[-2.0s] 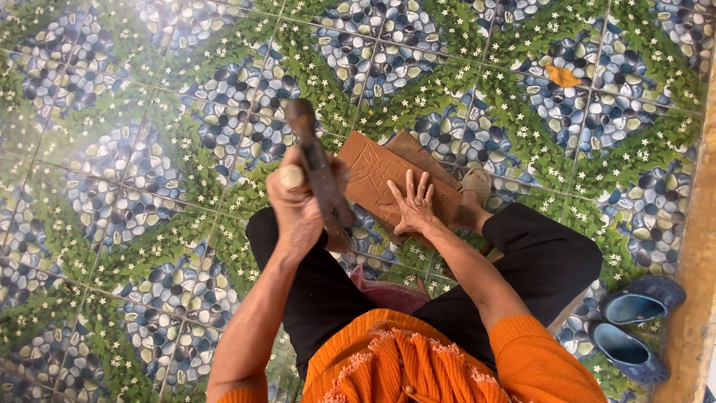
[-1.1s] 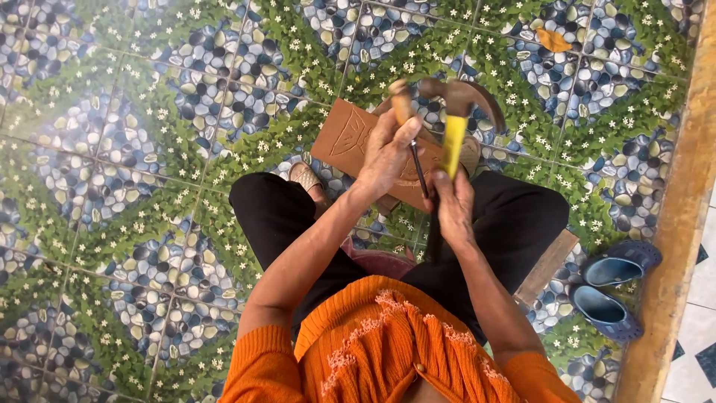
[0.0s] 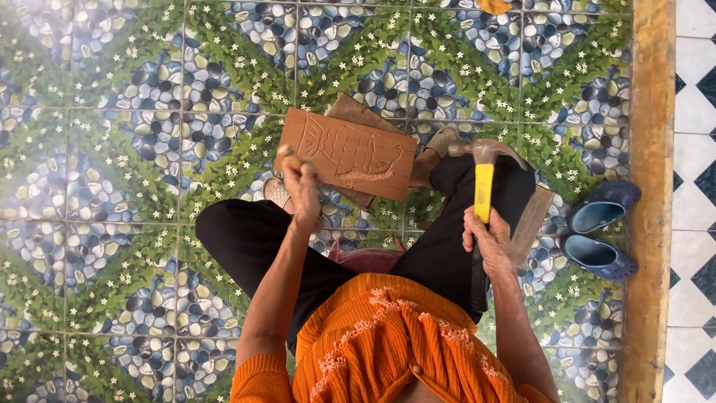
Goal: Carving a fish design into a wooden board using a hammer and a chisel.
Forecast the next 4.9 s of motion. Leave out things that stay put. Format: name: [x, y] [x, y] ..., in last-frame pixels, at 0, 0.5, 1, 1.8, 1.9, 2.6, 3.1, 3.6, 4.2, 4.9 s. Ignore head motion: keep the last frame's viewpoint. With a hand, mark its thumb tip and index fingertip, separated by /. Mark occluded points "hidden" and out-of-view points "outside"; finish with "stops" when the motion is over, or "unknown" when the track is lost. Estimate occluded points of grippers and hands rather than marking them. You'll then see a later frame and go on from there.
yellow-handled claw hammer: [482, 207] [469, 204] [430, 160] [419, 156] [418, 156] [419, 173] [398, 164] [388, 204] [373, 216] [412, 157]
wooden-handled chisel: [296, 165] [305, 185] [308, 183] [336, 209] [337, 208] [305, 195] [301, 201] [299, 180] [290, 145] [297, 219]
wooden board with fish carving: [347, 154] [347, 154] [347, 154] [340, 160] [341, 158] [326, 157] [315, 158] [329, 153] [337, 145] [335, 145]
left hand: [308, 162]/[305, 164] [319, 168]/[297, 170] [316, 180]/[310, 177] [339, 193]/[331, 187] [341, 192]/[331, 185] [318, 185]/[309, 178] [314, 190]/[304, 184] [314, 186]/[303, 167] [291, 152]/[293, 139] [294, 192]/[287, 200]
right hand: [468, 213]/[468, 213] [457, 213]/[457, 212] [422, 170]/[425, 165] [412, 161]/[410, 168] [411, 161]/[410, 168] [411, 174]/[411, 177] [391, 165]/[391, 169] [381, 202]/[378, 209] [368, 206]/[358, 221] [401, 159]/[403, 162]

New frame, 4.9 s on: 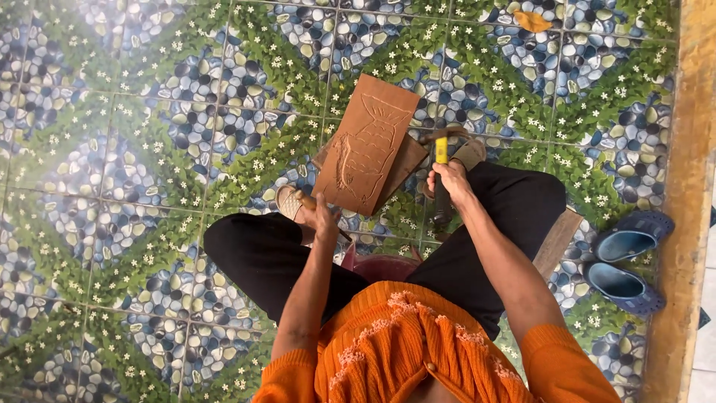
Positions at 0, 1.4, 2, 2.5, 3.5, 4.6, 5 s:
yellow-handled claw hammer: [441, 162] [433, 203] [488, 181] [427, 221] [415, 218] stops
wooden-handled chisel: [320, 214] [303, 174] [322, 143] [333, 142] [303, 155] [336, 152] [341, 152]
wooden board with fish carving: [365, 144] [384, 150] stops
left hand: [320, 187]/[312, 194] [312, 170]/[307, 166] [335, 142]/[328, 130] [346, 149]/[343, 135] [288, 152]/[285, 142] [346, 160]/[340, 147] [350, 160]/[344, 146]
right hand: [429, 163]/[431, 167] [423, 204]/[424, 207] [475, 185]/[476, 190] [418, 227]/[421, 230] [404, 226]/[410, 230] stops

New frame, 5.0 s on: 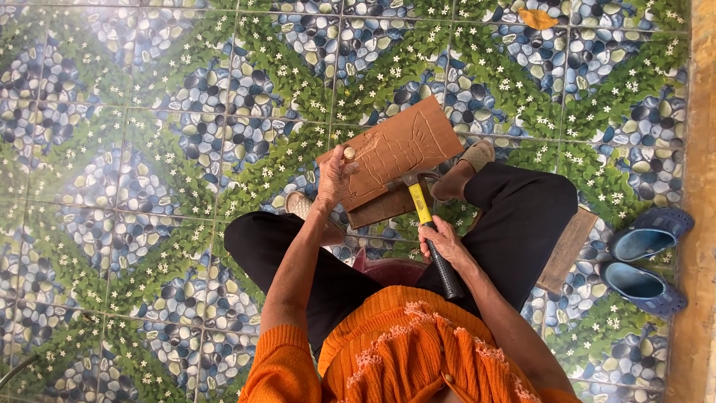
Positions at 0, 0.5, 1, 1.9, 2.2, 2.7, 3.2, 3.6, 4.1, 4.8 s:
yellow-handled claw hammer: [425, 219] [421, 204] [429, 203] [439, 190] [465, 161] [469, 172] [485, 160] [468, 182] [463, 189] [413, 228]
wooden-handled chisel: [349, 157] [366, 163] [361, 163] [310, 149] [301, 159] [317, 170] [346, 161] [362, 170] [365, 171] [368, 177]
wooden board with fish carving: [389, 153] [389, 153] [389, 153] [389, 153] [382, 155] [392, 164] [401, 171] stops
left hand: [359, 164]/[352, 150] [373, 173]/[370, 158] [370, 172]/[364, 157] [315, 139]/[308, 140] [310, 150]/[306, 155] [326, 163]/[322, 169] [366, 168]/[353, 163] [379, 179]/[369, 165] [378, 177]/[369, 165] [383, 185]/[376, 177]
right hand: [415, 226]/[421, 234] [414, 221]/[419, 215] [417, 216]/[421, 212] [428, 197]/[429, 201] [452, 165]/[452, 170] [453, 173]/[457, 176] [472, 162]/[471, 166] [456, 185]/[457, 188] [451, 194]/[451, 196] [413, 243]/[419, 235]

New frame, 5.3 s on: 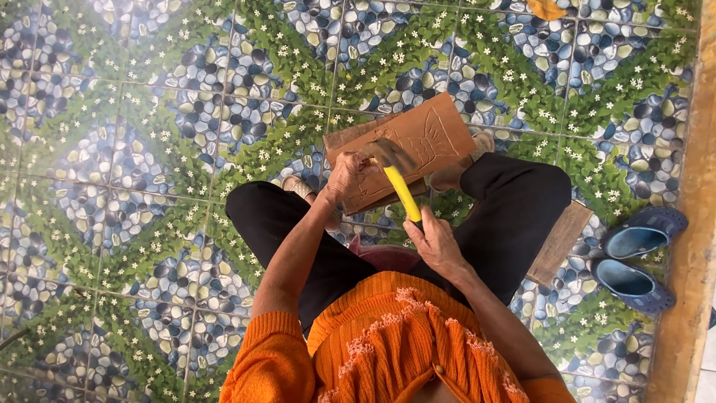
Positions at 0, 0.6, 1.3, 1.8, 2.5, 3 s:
yellow-handled claw hammer: [411, 210] [425, 205] [436, 204] [449, 198] [446, 207] [445, 208]
right hand: [408, 222]/[414, 217] [416, 217]/[417, 219] [423, 217]/[423, 220] [432, 211]/[432, 216] [434, 220]/[435, 225] [433, 221]/[434, 225]

